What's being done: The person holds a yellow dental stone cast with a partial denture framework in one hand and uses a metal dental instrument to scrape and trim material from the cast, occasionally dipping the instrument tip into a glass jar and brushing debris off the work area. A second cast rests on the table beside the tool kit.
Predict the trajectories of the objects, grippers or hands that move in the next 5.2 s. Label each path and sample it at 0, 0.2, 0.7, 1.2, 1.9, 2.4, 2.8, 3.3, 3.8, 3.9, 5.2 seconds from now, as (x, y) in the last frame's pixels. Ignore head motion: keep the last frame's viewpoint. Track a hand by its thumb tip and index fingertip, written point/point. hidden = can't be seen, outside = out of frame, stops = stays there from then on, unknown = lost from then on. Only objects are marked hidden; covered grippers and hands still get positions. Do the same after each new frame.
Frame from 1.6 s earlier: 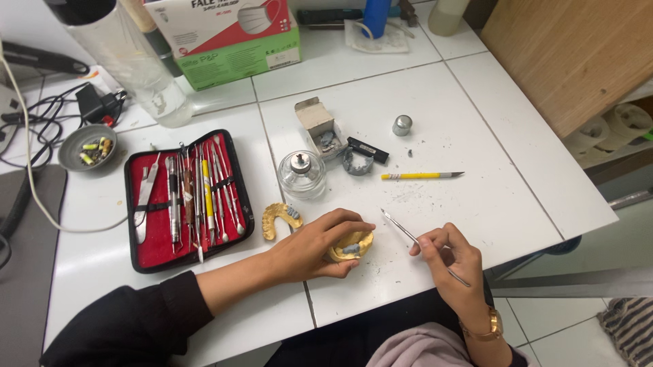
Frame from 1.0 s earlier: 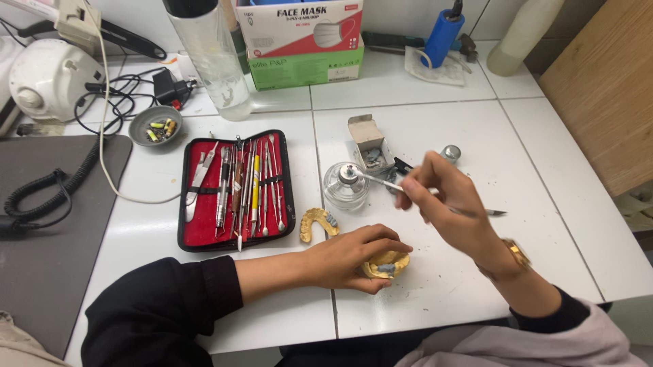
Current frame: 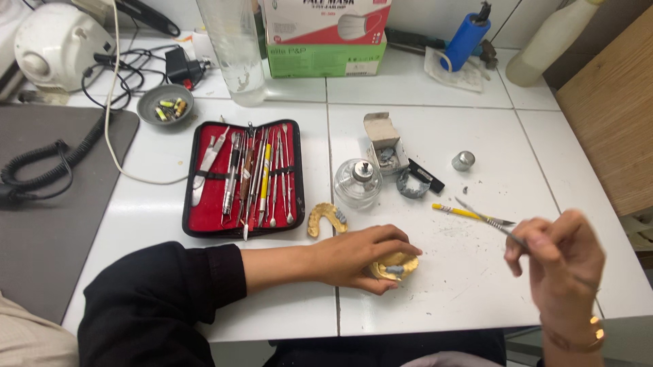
metal dental wax carver: (524, 244) (497, 283) (497, 283) (470, 285) (476, 303) (479, 304) (474, 302) (506, 285) (480, 295) (483, 294) (411, 210)
left hand: (393, 289)/(418, 253) (390, 292)/(418, 254) (399, 290)/(420, 250) (400, 294)/(418, 260) (400, 296)/(418, 261) (400, 296)/(416, 263) (399, 296)/(416, 263) (398, 299)/(418, 267) (397, 299)/(417, 268) (398, 299)/(419, 268) (397, 298)/(416, 263)
right hand: (538, 233)/(548, 252) (509, 275)/(516, 291) (509, 277)/(507, 280) (472, 287)/(466, 277) (468, 306)/(462, 287) (469, 309)/(461, 288) (466, 306)/(459, 290) (494, 272)/(509, 270) (463, 279)/(477, 282) (464, 278)/(477, 280) (402, 204)/(419, 209)

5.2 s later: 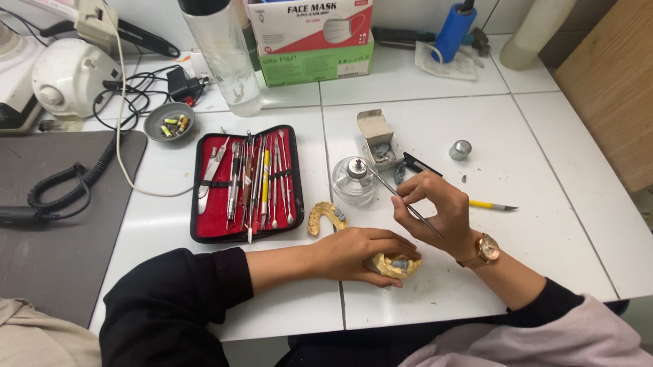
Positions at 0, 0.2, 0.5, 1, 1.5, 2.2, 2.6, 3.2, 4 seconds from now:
metal dental wax carver: (403, 201) (401, 203) (400, 200) (440, 187) (489, 265) (472, 266) (463, 267) (471, 264) (484, 269)
right hand: (394, 197)/(409, 199) (393, 199)/(410, 206) (391, 196)/(409, 205) (443, 194)/(453, 191) (483, 265)/(492, 268) (466, 264)/(475, 271) (461, 268)/(468, 273) (464, 264)/(472, 271) (477, 265)/(485, 274)

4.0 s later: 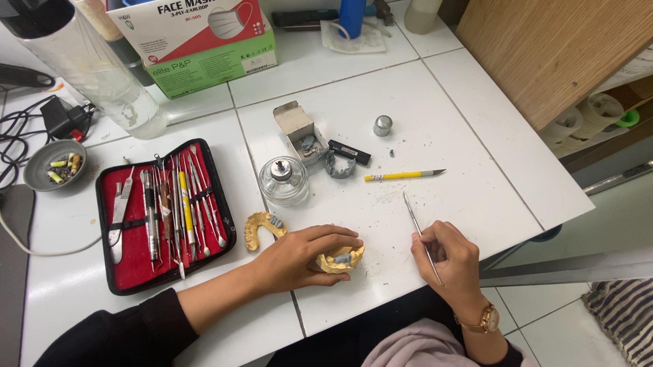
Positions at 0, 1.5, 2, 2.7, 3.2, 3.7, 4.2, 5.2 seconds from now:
metal dental wax carver: (422, 239) (402, 247) (421, 235) (399, 241) (344, 187) (331, 185) (392, 227) (405, 267)
right hand: (415, 236)/(424, 243) (397, 246)/(405, 252) (413, 232)/(423, 240) (397, 243)/(405, 247) (339, 189)/(349, 184) (322, 186)/(330, 179) (380, 232)/(375, 223) (377, 265)/(374, 254)

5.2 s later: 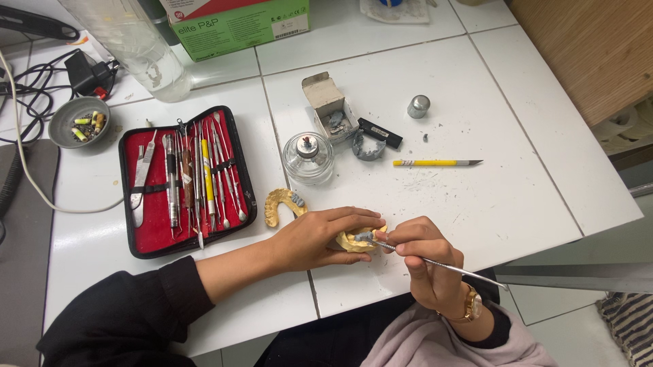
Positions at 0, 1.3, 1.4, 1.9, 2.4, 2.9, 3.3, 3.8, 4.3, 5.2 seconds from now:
metal dental wax carver: (437, 263) (436, 266) (435, 266) (435, 266) (436, 267) (432, 270) (430, 272) (432, 270) (447, 252) (361, 162)
right hand: (406, 259)/(403, 246) (406, 261)/(405, 251) (404, 262)/(403, 251) (405, 261)/(403, 252) (406, 265)/(402, 253) (398, 269)/(398, 254) (397, 269)/(396, 254) (399, 269)/(399, 254) (419, 249)/(413, 241) (342, 152)/(357, 159)

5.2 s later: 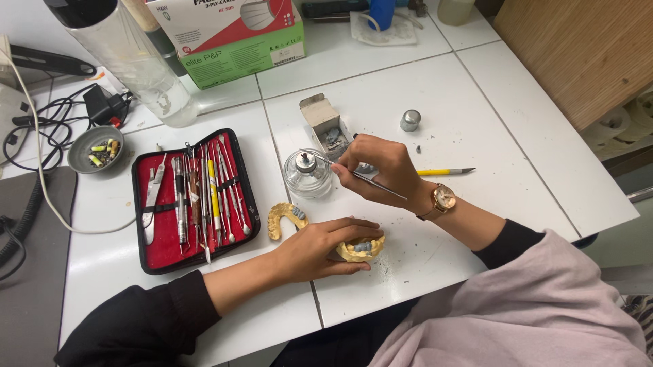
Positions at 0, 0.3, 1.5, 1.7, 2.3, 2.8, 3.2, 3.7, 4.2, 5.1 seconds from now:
metal dental wax carver: (355, 174) (353, 169) (455, 236) (454, 233) (463, 223) (462, 223) (460, 226) (450, 230) (436, 237) (443, 236)
right hand: (337, 166)/(351, 171) (334, 166)/(344, 171) (449, 228)/(455, 225) (447, 228)/(457, 230) (457, 214)/(463, 223) (456, 215)/(460, 223) (453, 218)/(457, 225) (445, 224)/(449, 232) (430, 235)/(433, 234) (436, 230)/(441, 234)

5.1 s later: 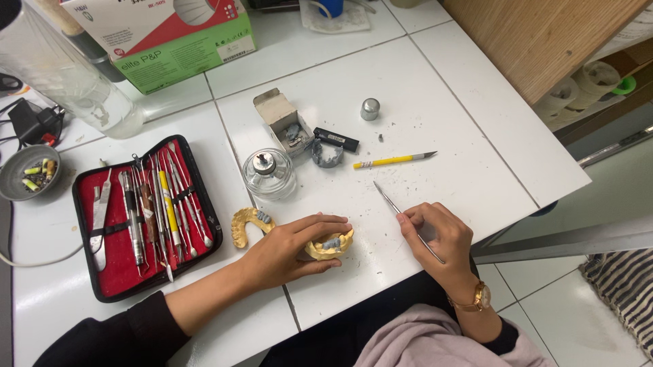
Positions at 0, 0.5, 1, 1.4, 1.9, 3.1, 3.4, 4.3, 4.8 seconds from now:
metal dental wax carver: (409, 223) (430, 218) (413, 226) (429, 219) (413, 225) (321, 156) (378, 214) (402, 247) (399, 251)
left hand: (339, 268)/(347, 229) (337, 270)/(347, 231) (338, 271)/(346, 232) (338, 270)/(348, 231) (342, 272)/(350, 232) (334, 267)/(343, 228) (332, 264)/(341, 227) (332, 273)/(347, 235) (328, 267)/(338, 216)
right hand: (402, 219)/(407, 222) (421, 210)/(427, 219) (405, 223)/(410, 227) (421, 205)/(424, 213) (404, 219)/(408, 227) (316, 152)/(325, 153) (371, 221)/(366, 209) (380, 251)/(376, 247) (374, 257)/(369, 249)

